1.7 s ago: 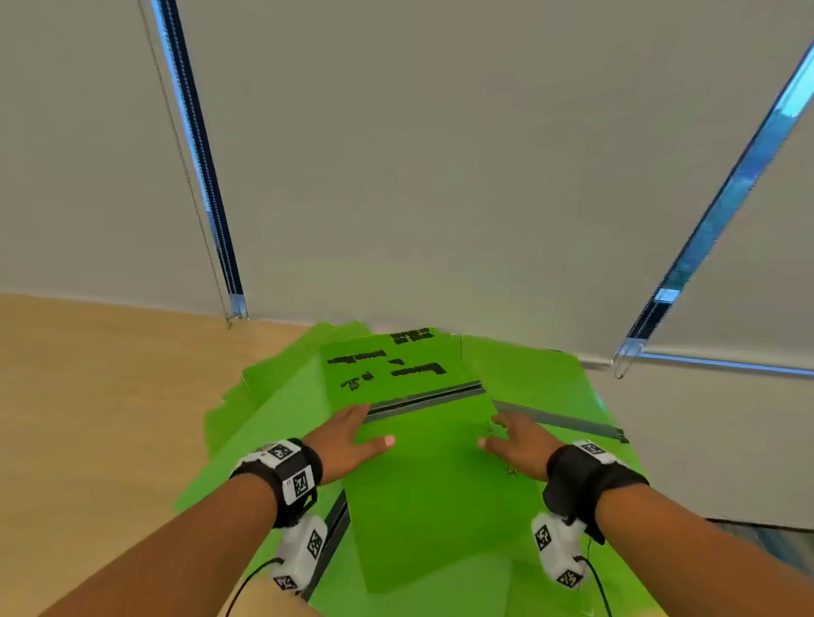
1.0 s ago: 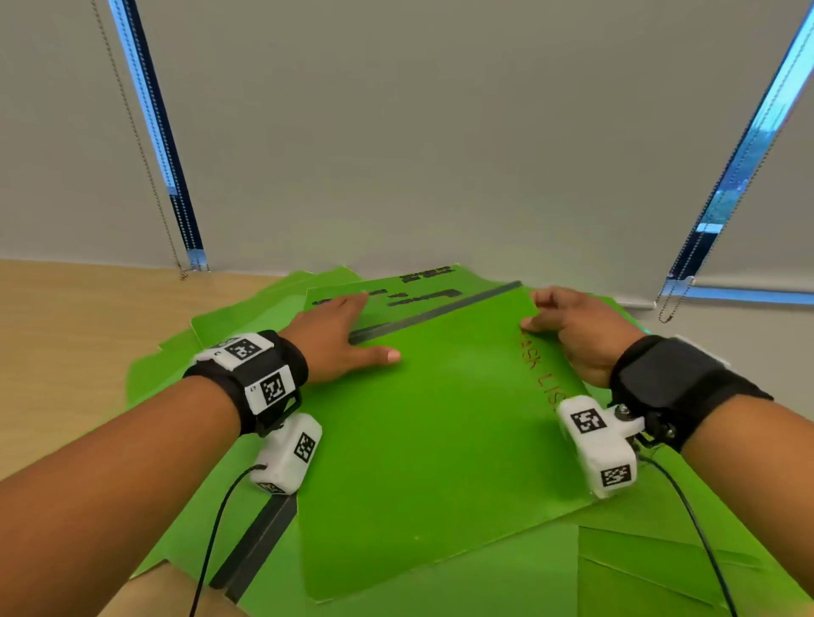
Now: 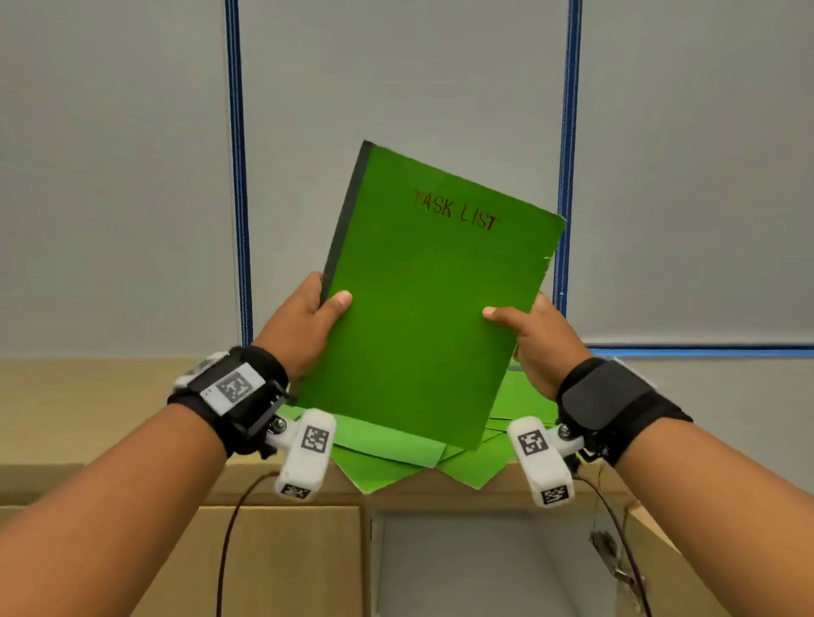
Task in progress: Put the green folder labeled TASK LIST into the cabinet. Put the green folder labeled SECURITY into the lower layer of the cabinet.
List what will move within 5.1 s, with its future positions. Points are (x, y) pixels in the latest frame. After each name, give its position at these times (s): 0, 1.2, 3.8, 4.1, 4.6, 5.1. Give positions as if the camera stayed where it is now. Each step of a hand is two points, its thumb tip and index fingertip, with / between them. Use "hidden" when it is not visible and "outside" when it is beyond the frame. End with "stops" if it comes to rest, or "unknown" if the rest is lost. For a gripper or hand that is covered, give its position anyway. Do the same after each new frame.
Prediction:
green folder labeled TASK LIST: (426, 299) (469, 614) (423, 558) stops
green folder labeled SECURITY: (388, 443) (388, 443) (388, 443) (388, 443) (364, 413) (356, 403)
left hand: (350, 290)/(346, 296) outside/(387, 599) (439, 514)/(460, 501) (428, 479)/(430, 423) (404, 439)/(407, 428) (305, 378)/(283, 362)
right hand: (483, 312)/(499, 291) (528, 608)/(518, 578) (431, 552)/(422, 547) (448, 486)/(446, 489) (450, 408)/(449, 437) (393, 398)/(379, 376)

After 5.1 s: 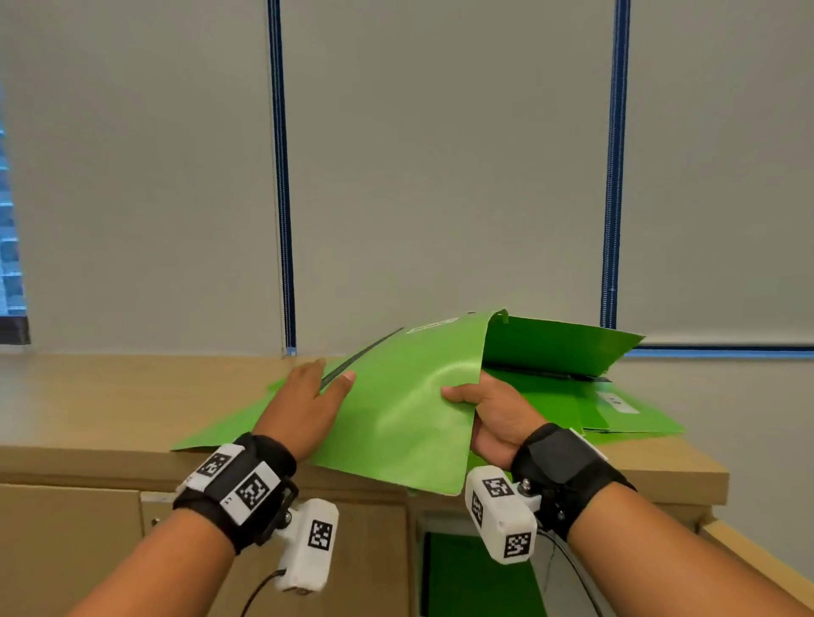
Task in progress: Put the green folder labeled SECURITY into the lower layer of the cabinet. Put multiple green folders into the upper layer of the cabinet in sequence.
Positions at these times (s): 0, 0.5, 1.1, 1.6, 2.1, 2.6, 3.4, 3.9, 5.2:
green folder labeled SECURITY: (401, 401) (365, 298) (441, 557) outside outside outside outside outside outside
left hand: (352, 373)/(329, 358) (251, 312)/(264, 300) outside/(380, 589) outside outside outside outside outside (474, 574)/(478, 593)
right hand: (441, 396)/(426, 372) (428, 386)/(422, 357) outside/(518, 592) outside outside outside outside outside (476, 594)/(466, 578)

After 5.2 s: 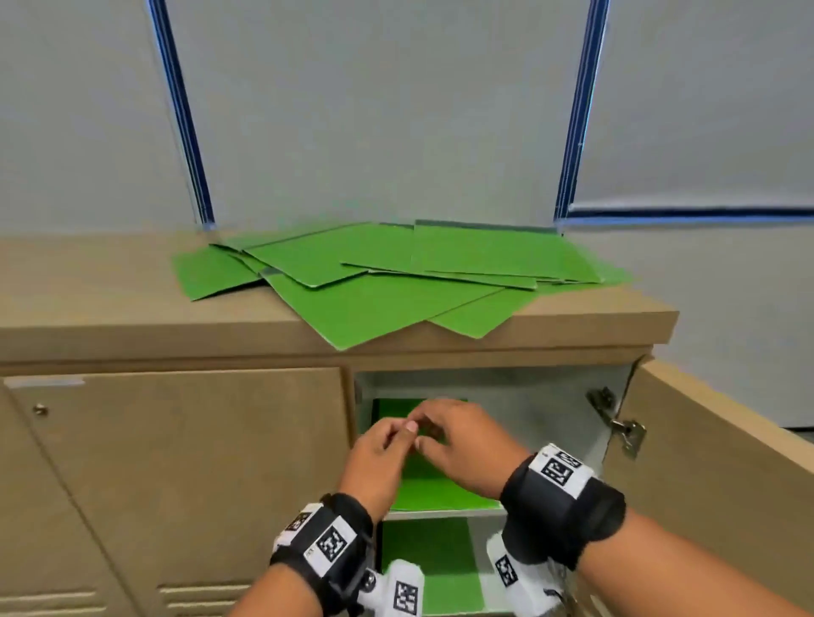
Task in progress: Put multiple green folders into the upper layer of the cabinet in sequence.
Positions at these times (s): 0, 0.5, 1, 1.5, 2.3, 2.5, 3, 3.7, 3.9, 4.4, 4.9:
plain green folder with grey spine: (496, 251) (496, 251) (487, 256) (492, 244) (429, 120) (401, 105) (410, 274) (448, 530) (456, 527) (447, 502) (429, 451)
left hand: (415, 423)/(419, 440) (458, 279)/(446, 295) (478, 284)/(458, 259) (495, 260)/(468, 266) (258, 95)/(228, 70) (223, 64)/(227, 77) (272, 316)/(273, 301) (356, 570)/(362, 545) (372, 559)/(378, 534) (386, 516)/(375, 505) (387, 483)/(385, 509)
right hand: (416, 441)/(406, 428) (485, 286)/(476, 279) (536, 300)/(530, 297) (535, 259)/(523, 284) (503, 171)/(511, 138) (495, 147)/(495, 118) (516, 286)/(510, 257) (522, 515)/(511, 491) (519, 513)/(518, 488) (460, 577)/(453, 496) (431, 522)/(421, 469)

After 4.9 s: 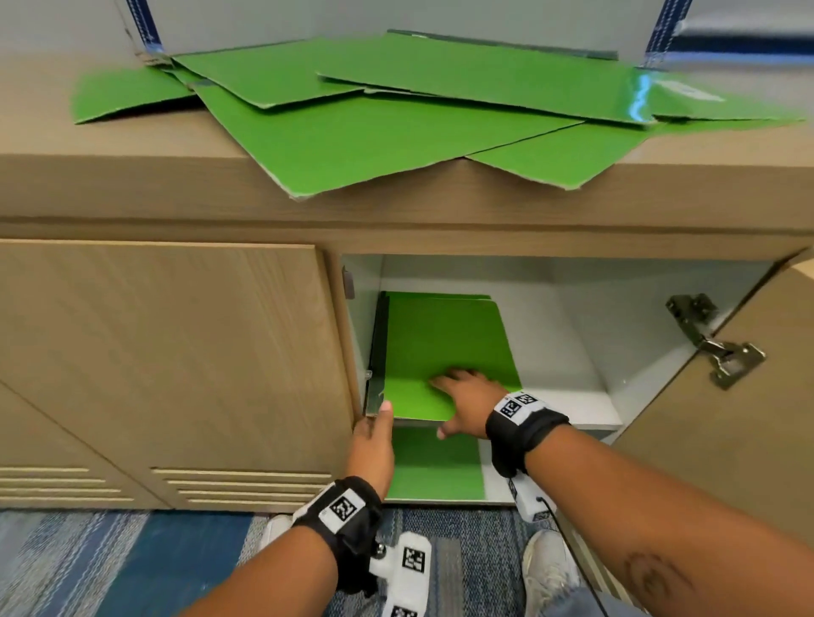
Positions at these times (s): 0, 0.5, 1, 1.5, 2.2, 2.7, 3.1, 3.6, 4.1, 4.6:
plain green folder with grey spine: (443, 359) (437, 353) (474, 385) (474, 385) (474, 385) (474, 385) (474, 385) (474, 385) hidden hidden
plain green folder with dark spine: (490, 76) (490, 76) (490, 76) (497, 67) (494, 120) (556, 3) outside hidden (409, 388) (466, 476)
left hand: (389, 395)/(386, 418) (390, 411)/(387, 416) (444, 288)/(439, 284) (501, 91)/(496, 38) (487, 216)/(489, 135) outside unknown
right hand: (439, 435)/(431, 377) (425, 418)/(430, 361) (451, 338)/(448, 281) (610, 173)/(620, 208) (620, 187)/(585, 242) (754, 2)/outside unknown

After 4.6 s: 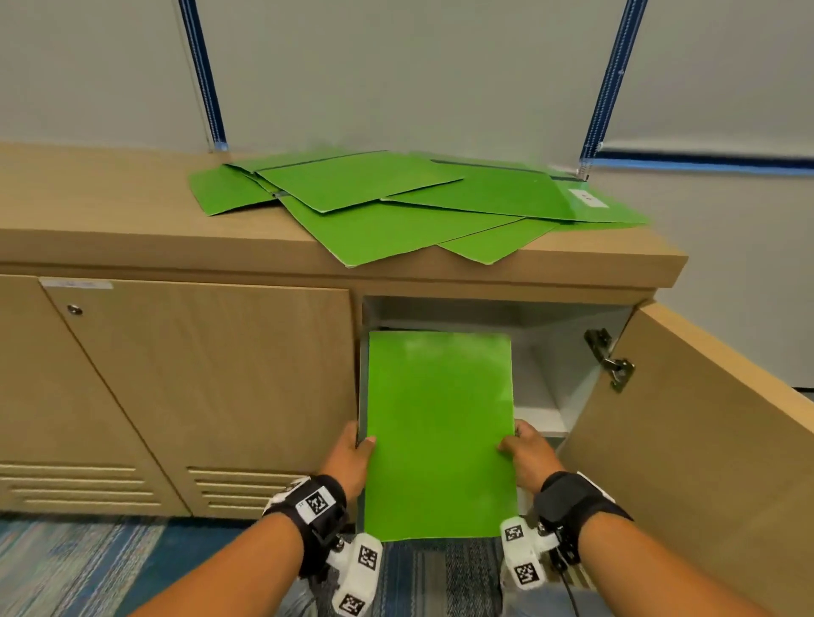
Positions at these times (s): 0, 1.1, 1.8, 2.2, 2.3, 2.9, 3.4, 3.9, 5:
plain green folder with dark spine: (439, 435) (423, 367) (419, 352) (439, 356) stops
plain green folder with grey spine: (356, 179) (356, 179) (356, 179) (356, 179) (356, 179) (364, 152) (367, 179) (377, 192) outside
left hand: (374, 437)/(373, 427) (407, 434)/(402, 394) (416, 427)/(409, 382) (433, 360)/(433, 321) (436, 336)/(439, 301) (370, 205)/(346, 176) (397, 241)/(350, 221) (406, 272)/(363, 273) outside
right hand: (505, 451)/(493, 437) (434, 440)/(453, 392) (425, 420)/(434, 374) (430, 346)/(430, 325) (434, 331)/(428, 312) (472, 255)/(468, 263) (452, 238)/(443, 252) (432, 221)/(438, 243) (507, 114)/(548, 77)

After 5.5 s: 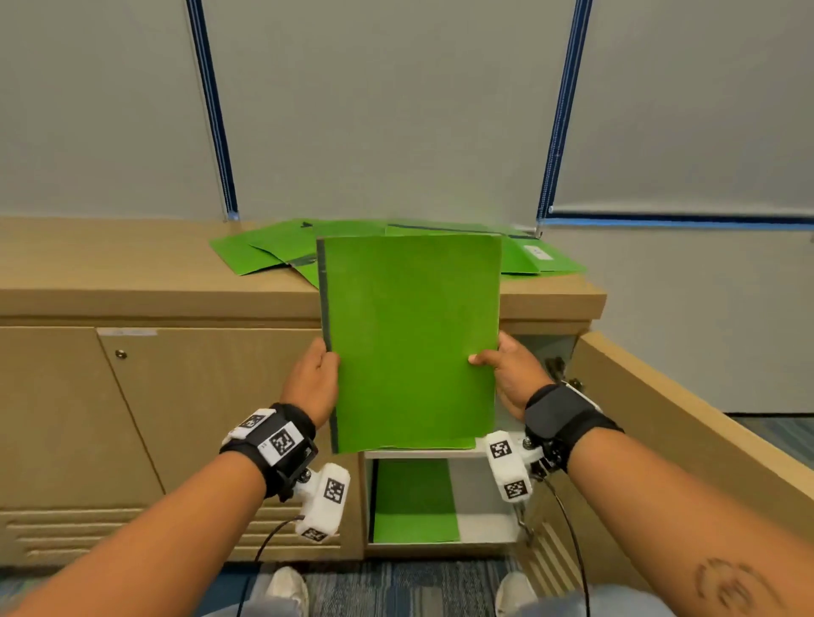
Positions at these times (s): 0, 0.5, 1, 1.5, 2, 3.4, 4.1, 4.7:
plain green folder with grey spine: (410, 343) (435, 454) (428, 426) (416, 404) (416, 403) (429, 378) stops
glossy green folder with grey spine: (513, 257) (513, 257) (513, 257) (513, 257) (513, 257) (458, 253) (455, 247) (437, 156)
left hand: (335, 353)/(342, 357) (372, 457)/(375, 458) (403, 485)/(418, 445) (387, 443)/(409, 424) (400, 445)/(406, 419) (448, 291)/(415, 273) (465, 260)/(433, 283) (327, 131)/(335, 126)
right hand: (471, 363)/(466, 335) (484, 464)/(476, 445) (468, 428)/(478, 413) (428, 443)/(441, 414) (429, 449)/(436, 410) (469, 299)/(469, 303) (476, 252)/(475, 241) (490, 201)/(501, 171)

